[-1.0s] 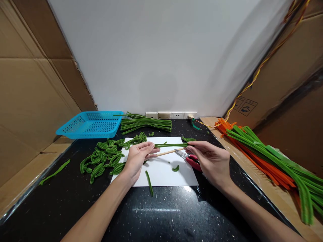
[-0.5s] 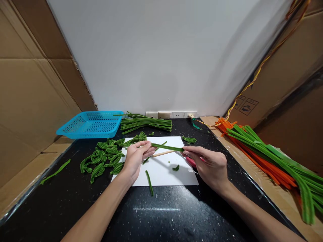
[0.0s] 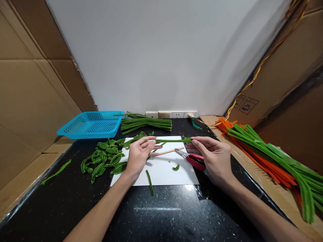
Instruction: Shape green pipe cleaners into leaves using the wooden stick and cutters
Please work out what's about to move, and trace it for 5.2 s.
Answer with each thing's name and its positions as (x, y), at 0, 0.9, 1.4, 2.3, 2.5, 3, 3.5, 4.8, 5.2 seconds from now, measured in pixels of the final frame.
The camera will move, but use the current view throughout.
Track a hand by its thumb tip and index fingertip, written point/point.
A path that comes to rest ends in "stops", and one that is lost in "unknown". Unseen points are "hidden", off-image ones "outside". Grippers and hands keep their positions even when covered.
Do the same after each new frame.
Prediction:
green pipe cleaner: (172, 141) (173, 141) (165, 146) (170, 161) (171, 159) (170, 155) stops
left hand: (158, 140)/(157, 138) (162, 144)/(158, 143) (164, 146)/(163, 145) (179, 162)/(172, 168) (173, 155)/(170, 161) (172, 153)/(171, 154) (172, 154)/(169, 154) (175, 157)/(174, 157) (172, 153)/(171, 158)
right hand: (191, 141)/(191, 139) (190, 142)/(190, 138) (180, 153)/(180, 150) (181, 158)/(172, 159) (184, 157)/(175, 159) (180, 158)/(176, 155) (182, 157)/(178, 157) (175, 156)/(176, 164) (175, 161)/(173, 159)

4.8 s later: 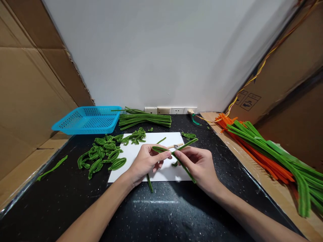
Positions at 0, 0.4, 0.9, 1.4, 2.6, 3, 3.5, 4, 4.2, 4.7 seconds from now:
left hand: (174, 154)/(173, 153) (172, 150)/(170, 154) (169, 148)/(168, 152) (172, 152)/(171, 158) (170, 148)/(168, 154) (172, 148)/(169, 154) (174, 149)/(171, 154) (177, 153)/(170, 151) (176, 154)/(170, 156) (176, 151)/(171, 152)
right hand: (174, 153)/(175, 160) (174, 157)/(172, 156) (179, 157)/(171, 153) (185, 160)/(172, 157) (183, 161)/(172, 157) (180, 161)/(173, 157) (179, 158)/(172, 154) (181, 160)/(173, 154) (180, 160)/(173, 157) (170, 155)/(172, 157)

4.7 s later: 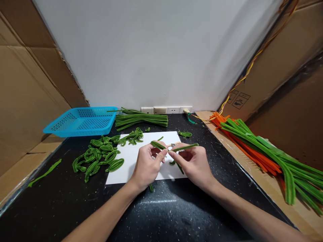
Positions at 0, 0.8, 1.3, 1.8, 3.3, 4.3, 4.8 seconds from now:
green pipe cleaner: (168, 150) (170, 149) (170, 150) (168, 150) (166, 151) (168, 149) (177, 141)
left hand: (173, 149)/(169, 150) (175, 149)/(172, 149) (175, 149)/(173, 149) (166, 148)/(168, 151) (167, 146)/(167, 153) (163, 141)/(159, 139) (170, 147)/(161, 137)
right hand: (167, 153)/(169, 155) (183, 154)/(175, 152) (177, 155)/(171, 152) (168, 152)/(176, 157) (166, 154)/(167, 158) (169, 154)/(174, 164) (177, 146)/(177, 151)

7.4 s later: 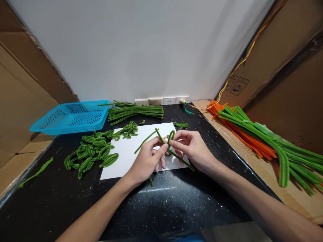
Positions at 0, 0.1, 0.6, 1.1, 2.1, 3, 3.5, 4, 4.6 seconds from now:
green pipe cleaner: (170, 142) (170, 141) (155, 134) (165, 141) (169, 140) (167, 144) (167, 142) (164, 140) (166, 144)
left hand: (173, 146)/(170, 145) (175, 147)/(170, 145) (160, 134)/(157, 138) (171, 146)/(170, 149) (171, 144)/(169, 154) (172, 157)/(167, 164) (166, 141)/(163, 141) (167, 143)/(164, 141) (172, 144)/(168, 144)
right hand: (167, 144)/(174, 146) (168, 142)/(173, 144) (168, 144)/(167, 139) (168, 141)/(169, 145) (167, 140)/(170, 143) (163, 152)/(166, 153) (163, 144)/(164, 147) (168, 139)/(171, 130) (171, 135)/(179, 130)

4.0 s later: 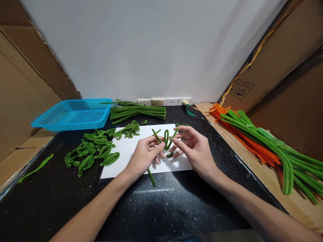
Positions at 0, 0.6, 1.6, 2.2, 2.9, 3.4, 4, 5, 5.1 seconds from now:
green pipe cleaner: (167, 141) (169, 145) (170, 145) (169, 145) (166, 146) (166, 146) (165, 151) (167, 152) (168, 151)
left hand: (169, 144)/(166, 142) (176, 146)/(171, 146) (175, 147)/(175, 146) (173, 145)/(170, 145) (169, 140)/(168, 145) (171, 141)/(168, 148) (170, 144)/(165, 147) (176, 149)/(168, 150) (175, 150)/(168, 150)
right hand: (172, 140)/(174, 131) (175, 136)/(183, 132) (175, 142)/(177, 138) (172, 144)/(171, 143) (172, 146)/(163, 143) (167, 142)/(167, 139) (168, 148)/(163, 142) (167, 147)/(167, 145) (167, 146)/(168, 144)

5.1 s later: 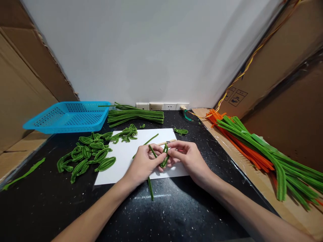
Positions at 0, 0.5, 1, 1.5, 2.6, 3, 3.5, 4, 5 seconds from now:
left hand: (172, 155)/(164, 155) (173, 156)/(167, 157) (171, 153)/(168, 151) (166, 149)/(166, 144) (169, 148)/(172, 152) (170, 149)/(172, 164) (173, 153)/(172, 167) (172, 150)/(171, 163) (168, 148)/(167, 154)
right hand: (164, 151)/(164, 149) (166, 149)/(168, 148) (166, 149)/(168, 148) (167, 149)/(168, 148) (167, 149)/(168, 146) (166, 151)/(166, 148) (171, 149)/(167, 137) (170, 148)/(168, 144) (164, 152)/(165, 147)

